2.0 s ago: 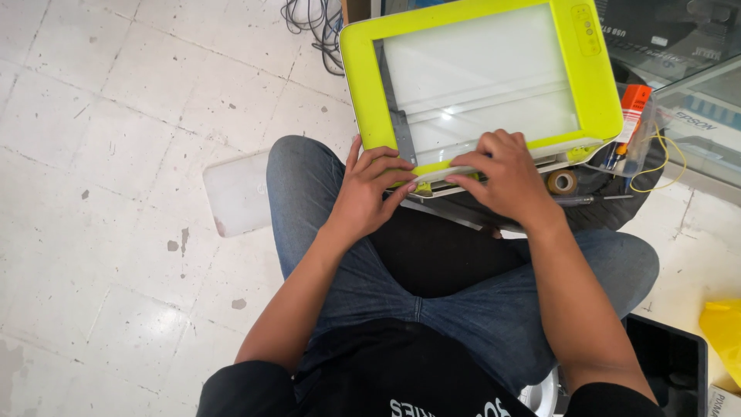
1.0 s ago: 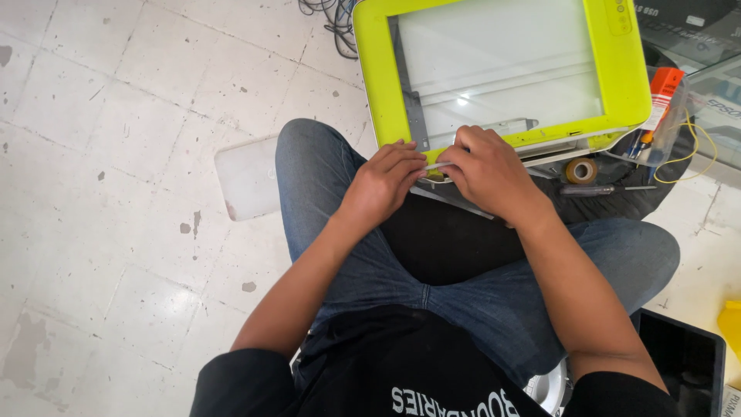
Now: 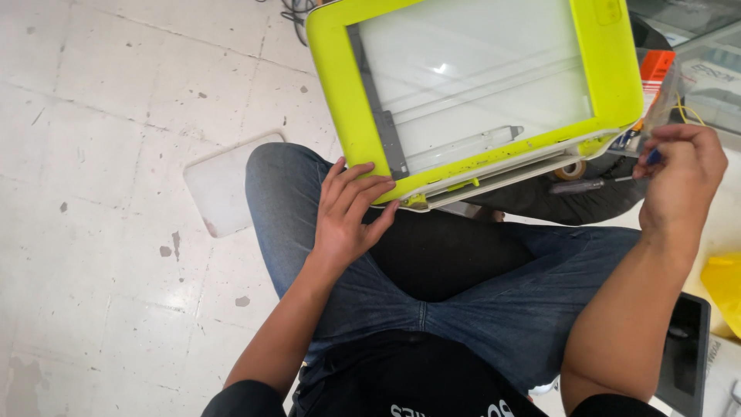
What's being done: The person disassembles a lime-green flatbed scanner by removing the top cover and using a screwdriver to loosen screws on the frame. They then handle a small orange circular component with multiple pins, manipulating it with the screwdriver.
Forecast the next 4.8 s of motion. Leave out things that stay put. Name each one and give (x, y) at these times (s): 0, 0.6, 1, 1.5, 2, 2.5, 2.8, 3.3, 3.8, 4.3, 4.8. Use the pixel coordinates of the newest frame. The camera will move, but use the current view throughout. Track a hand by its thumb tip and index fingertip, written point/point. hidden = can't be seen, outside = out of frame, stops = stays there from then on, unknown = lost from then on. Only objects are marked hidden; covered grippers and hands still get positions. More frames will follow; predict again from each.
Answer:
lime-green flatbed scanner: (472, 83) (464, 77) (471, 75) (471, 69) (477, 67) stops
black screwdriver: hidden hidden hidden hidden (645, 121) (675, 122) (659, 121) (634, 119) stops
orange and white small box: (654, 75) (654, 75) (654, 75) (654, 75) (654, 75) (654, 75) (646, 88) (737, 93) outside outside outside
blue pry pick: (654, 156) (536, 181) (531, 174) stops
left hand: (397, 197)/(392, 186) (422, 188)/(424, 174) (432, 187)/(424, 166) (425, 184)/(418, 170) (431, 179)/(425, 172) (439, 175)/(450, 172) (438, 178)/(457, 166) (440, 177)/(458, 171) stops
right hand: (660, 152)/(659, 135) (537, 185)/(548, 170) (586, 170)/(583, 163) (604, 137)/(629, 135) (640, 141)/(652, 129) (659, 135)/(676, 131) (610, 110)/(645, 104) (695, 123)/(719, 113) (710, 128)/(736, 110) (709, 124)/(739, 113) (702, 120)/(725, 113)

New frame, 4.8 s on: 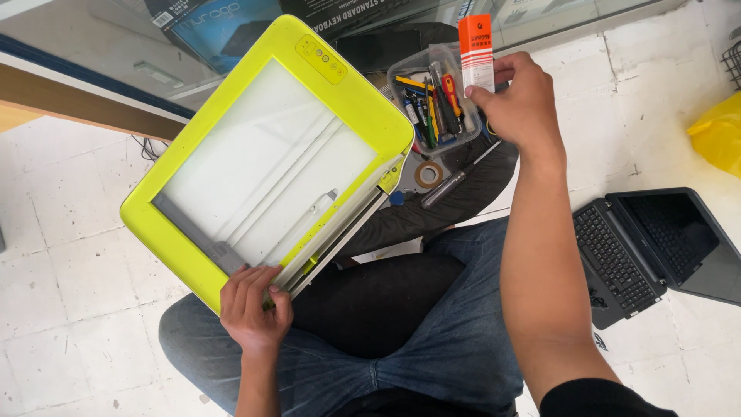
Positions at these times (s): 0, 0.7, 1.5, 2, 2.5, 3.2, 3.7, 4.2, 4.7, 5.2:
red and yellow screwdriver: (452, 96) (448, 85) (480, 66) hidden hidden (518, 47) (553, 46) (549, 57) (477, 76) (461, 80)
clear-handled screwdriver: hidden hidden (438, 79) (438, 79) (438, 79) (438, 79) (438, 79) (412, 116) (367, 179) (333, 258)
black screwdriver: (441, 107) (441, 107) (441, 107) (441, 107) (450, 97) (488, 42) (523, 34) (522, 36) (460, 99) (444, 112)
orange and white small box: (477, 54) (424, 110) (424, 110) (424, 110) (424, 110) (416, 92) (415, 111) (423, 122) stops
left hand: (264, 283)/(277, 272) (264, 282)/(276, 270) (261, 282)/(267, 274) (258, 278)/(269, 272) (260, 277)/(269, 270) (440, 133)/(446, 127) (448, 123)/(447, 133) (453, 91)/(463, 84) (345, 159)/(319, 115) (304, 243)/(264, 214)
right hand: (471, 91)/(488, 71) (445, 97)/(450, 67) (489, 46)/(492, 43) (461, 103)/(453, 103) (444, 105)/(456, 104) (490, 44)/(486, 47) (523, 39)/(521, 42) (519, 53)/(518, 49) (464, 77)/(465, 66) (453, 63)/(455, 51)

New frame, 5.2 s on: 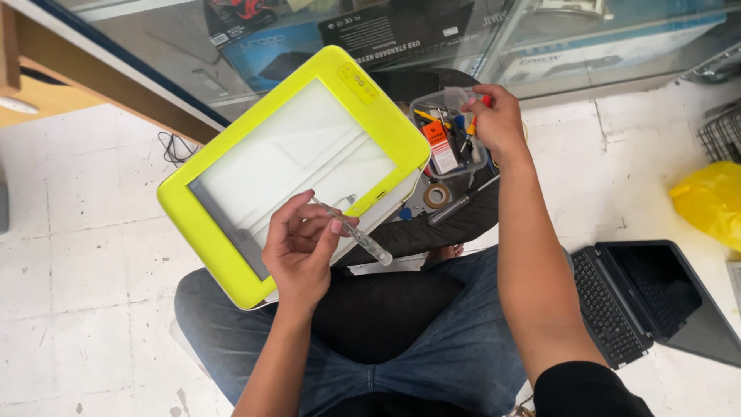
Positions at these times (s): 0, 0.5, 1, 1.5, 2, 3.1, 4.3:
lime-green flatbed scanner: (293, 174) (293, 174) (298, 163) (317, 159) (317, 163) (314, 170) (311, 168)
red and yellow screwdriver: (478, 114) (456, 133) (437, 166) (316, 250) (283, 283) (269, 302) (278, 295)
clear-handled screwdriver: (362, 239) (324, 314) (252, 325) (195, 334) (189, 341) hidden hidden
left hand: (339, 223)/(309, 192) (299, 277)/(286, 255) (324, 297)/(303, 269) (277, 282)/(274, 277) (259, 297)/(253, 285) (253, 300)/(243, 284) (251, 304)/(241, 288)
right hand: (473, 98)/(474, 90) (457, 110)/(450, 91) (454, 138)/(439, 115) (315, 250)/(326, 229) (289, 285)/(283, 268) (276, 307)/(274, 292) (271, 300)/(270, 286)

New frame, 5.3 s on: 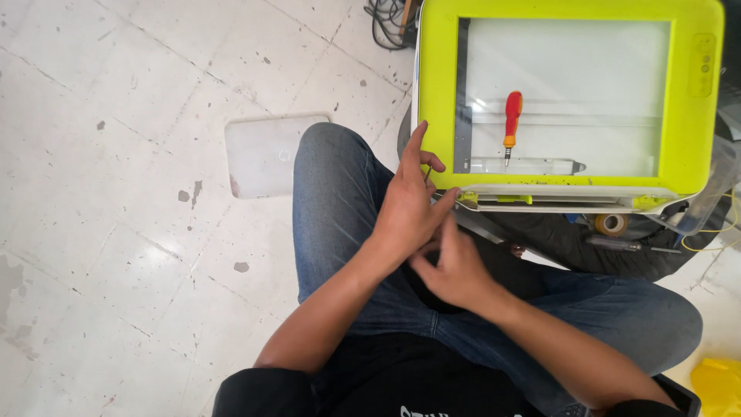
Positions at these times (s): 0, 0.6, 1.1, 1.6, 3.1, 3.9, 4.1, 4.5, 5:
lime-green flatbed scanner: (564, 98) (559, 103) (552, 92) (552, 92) (548, 95) (542, 89) (544, 90) (554, 94) (585, 101)
clear-handled screwdriver: hidden (537, 249) (518, 211) (501, 215) (511, 216) hidden hidden hidden outside
left hand: (453, 195)/(418, 128) (454, 193)/(449, 139) (456, 193)/(431, 142) (455, 190)/(430, 142) (453, 190)/(430, 149) (451, 188)/(428, 148) (452, 188)/(429, 148) (456, 191)/(431, 150) (479, 183)/(490, 152)
right hand: (411, 257)/(426, 221) (565, 265)/(569, 252) (521, 203)/(525, 188) (492, 204)/(498, 185) (528, 197)/(499, 204) (505, 192)/(482, 205) (498, 190)/(478, 207) (556, 191)/(524, 202) outside

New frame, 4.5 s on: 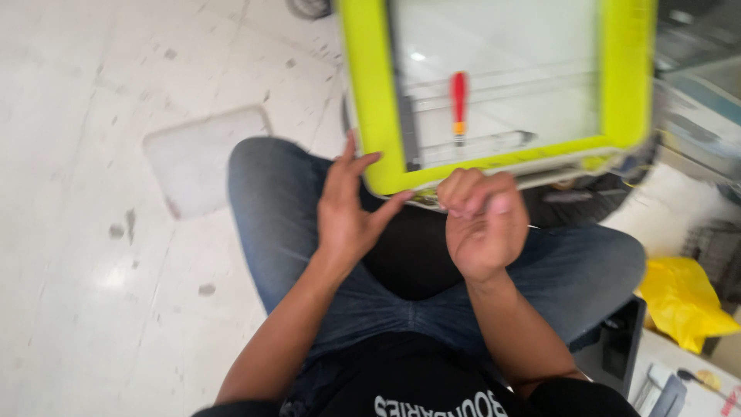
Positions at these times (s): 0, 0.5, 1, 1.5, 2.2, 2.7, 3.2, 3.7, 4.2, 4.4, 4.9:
lime-green flatbed scanner: (498, 75) (529, 77) (546, 64) (537, 66) (506, 64) (482, 64) (472, 63) (485, 56) (514, 60) (537, 65) (532, 83)
clear-handled screwdriver: hidden outside (632, 109) (626, 111) (618, 115) (618, 115) (618, 115) (618, 115) (618, 115) hidden hidden
orange and white small box: hidden (614, 135) (614, 135) (667, 117) (696, 137) (658, 142) (611, 133) (623, 133) (608, 137) (615, 134) (690, 196)
clear plastic tool container: (644, 127) (644, 127) (644, 127) (644, 127) (644, 127) (644, 127) (644, 127) (644, 127) (619, 127) (629, 125) (705, 191)
left hand: (412, 193)/(378, 155) (435, 183)/(441, 150) (475, 180)/(460, 149) (464, 181)/(450, 159) (452, 181)/(431, 159) (443, 177)/(422, 159) (435, 178)/(412, 160) (445, 175)/(423, 158) (457, 179)/(435, 159) (462, 188)/(442, 165) (443, 145)/(432, 126)
right hand: (517, 198)/(486, 211) outside (656, 118)/(686, 96) (647, 119)/(683, 106) (713, 141)/(728, 124) (662, 146)/(690, 117) (595, 141)/(658, 117) (617, 141)/(652, 121) (625, 161)/(625, 164) (630, 160)/(630, 157) (704, 230)/(697, 227)

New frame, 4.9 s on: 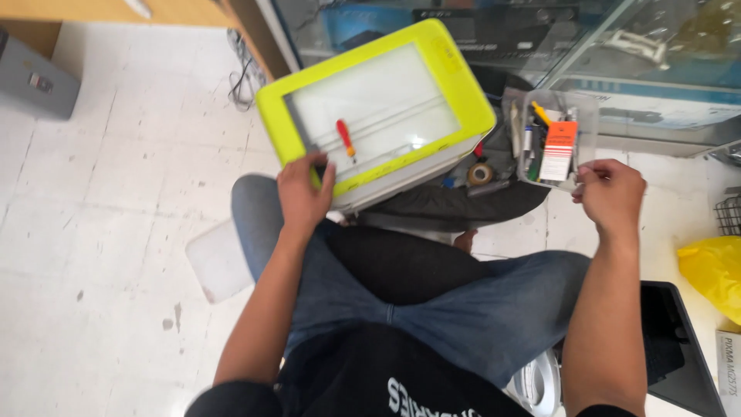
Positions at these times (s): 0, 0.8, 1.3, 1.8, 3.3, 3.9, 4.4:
red and yellow screwdriver: (345, 138) (322, 87) (229, 60) hidden (61, 311) (148, 269) (226, 205)
orange and white small box: (558, 151) (409, 137) (280, 114) (141, 135) (105, 288) (181, 257) (259, 205)
clear plastic tool container: (553, 141) (406, 137) (282, 113) (162, 125) (136, 291) (196, 263) (259, 209)
left hand: (331, 165)/(324, 157) (329, 89)/(309, 62) (242, 60)/(217, 36) (75, 116)/(26, 86) (48, 309)/(93, 303) (146, 265)/(170, 265) (231, 211)/(238, 202)
right hand: (584, 172)/(579, 172) (441, 140)/(441, 138) (306, 89)/(307, 93) (185, 116)/(199, 121) outside outside outside

